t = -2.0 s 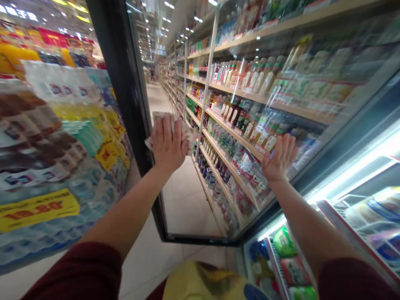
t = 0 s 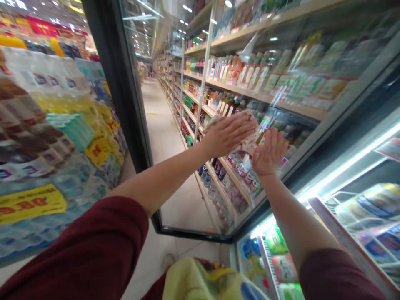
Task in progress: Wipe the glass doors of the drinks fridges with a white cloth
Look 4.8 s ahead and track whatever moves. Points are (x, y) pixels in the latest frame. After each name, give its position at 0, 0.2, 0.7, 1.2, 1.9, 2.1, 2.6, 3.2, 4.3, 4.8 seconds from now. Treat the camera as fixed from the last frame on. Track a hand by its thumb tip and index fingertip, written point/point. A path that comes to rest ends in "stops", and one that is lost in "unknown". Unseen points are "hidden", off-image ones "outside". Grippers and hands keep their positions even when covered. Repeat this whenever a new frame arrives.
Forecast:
white patterned cloth: (235, 133) (224, 84) (199, 56) (172, 59) (167, 108) (163, 104) (157, 97) (152, 37) (200, 49) (184, 42)
left hand: (242, 135)/(256, 121) (236, 106)/(246, 80) (219, 86)/(221, 51) (193, 81)/(183, 46) (183, 113)/(170, 91) (183, 112)/(169, 88) (175, 106)/(162, 79) (169, 43)/outside (224, 81)/(229, 38) (210, 80)/(213, 39)

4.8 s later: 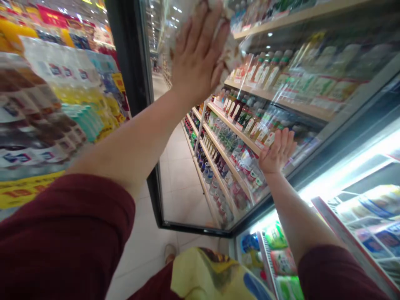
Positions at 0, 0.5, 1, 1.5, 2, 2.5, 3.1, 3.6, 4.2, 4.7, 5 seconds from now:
white patterned cloth: (204, 39) (185, 36) (186, 45) (198, 47) (222, 80) (212, 90) (267, 98) (255, 65) (216, 112) (240, 98) (237, 90)
left hand: (225, 77)/(232, 38) (208, 67)/(207, 25) (208, 68)/(200, 29) (221, 75)/(220, 37) (236, 102)/(241, 77) (228, 103)/(228, 74) (276, 113)/(288, 90) (264, 87)/(273, 57) (229, 125)/(235, 96) (220, 148)/(247, 114) (186, 110)/(169, 60)
right hand: (266, 148)/(278, 132) (266, 148)/(276, 132) (266, 148)/(278, 131) (265, 148)/(278, 132) (265, 148)/(276, 132) (262, 147)/(270, 132) (261, 145)/(265, 131) (262, 146)/(267, 130) (268, 147)/(274, 131) (223, 118)/(225, 88) (235, 94)/(227, 63)

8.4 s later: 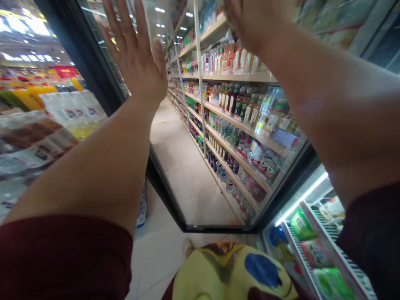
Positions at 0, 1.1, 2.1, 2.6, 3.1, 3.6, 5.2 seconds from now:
white patterned cloth: (241, 8) (264, 7) (244, 16) outside (222, 11) (196, 16) (176, 9)
left hand: (159, 44)/outside (160, 51)/(141, 4) (167, 45)/(144, 9) (165, 49)/(144, 9) (167, 47)/(143, 8) (168, 46)/(146, 11) (166, 47)/(146, 14)
right hand: outside outside (222, 55)/outside (217, 26)/outside (208, 44)/outside (189, 56)/(171, 6) (166, 19)/outside

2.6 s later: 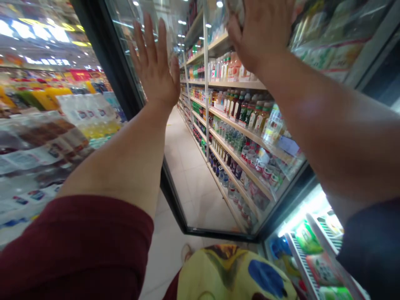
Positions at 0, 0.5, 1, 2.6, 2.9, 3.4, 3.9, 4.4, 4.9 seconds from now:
white patterned cloth: (251, 10) (232, 26) (207, 30) (189, 24) (206, 20) (237, 12) (260, 15) (275, 7) (279, 20)
right hand: (227, 39)/outside (217, 55)/(211, 3) (199, 66)/(184, 21) (179, 32)/outside (192, 4)/outside (214, 19)/outside (231, 38)/outside (250, 35)/outside (255, 42)/outside

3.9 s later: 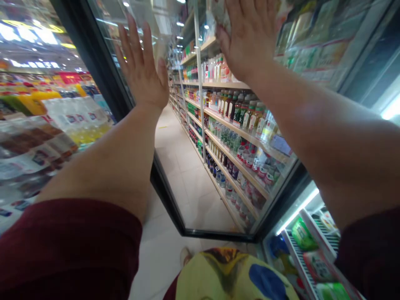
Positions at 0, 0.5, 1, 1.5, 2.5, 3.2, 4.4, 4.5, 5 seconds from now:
white patterned cloth: (245, 15) (259, 7) (263, 20) (259, 25) outside (312, 22) (286, 2) outside (245, 10)
left hand: (164, 60)/(145, 25) (161, 57)/(143, 23) (156, 59)/(139, 18) stops
right hand: (217, 38)/outside (236, 36)/outside (241, 42)/outside (241, 57)/outside (270, 28)/outside (277, 44)/outside (251, 16)/outside (249, 9)/outside (225, 30)/outside

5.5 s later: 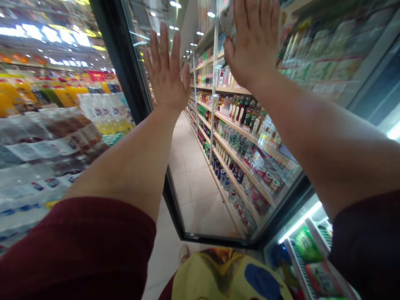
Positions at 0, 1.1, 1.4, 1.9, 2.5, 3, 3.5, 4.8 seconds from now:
white patterned cloth: (251, 22) (226, 23) (220, 47) (248, 37) (277, 48) (313, 36) (347, 29) (273, 18)
right hand: (229, 51)/outside (205, 49)/outside (202, 73)/(194, 32) (224, 68)/(224, 21) (255, 66)/(269, 18) (278, 59)/(303, 10) (314, 44)/outside (246, 35)/outside

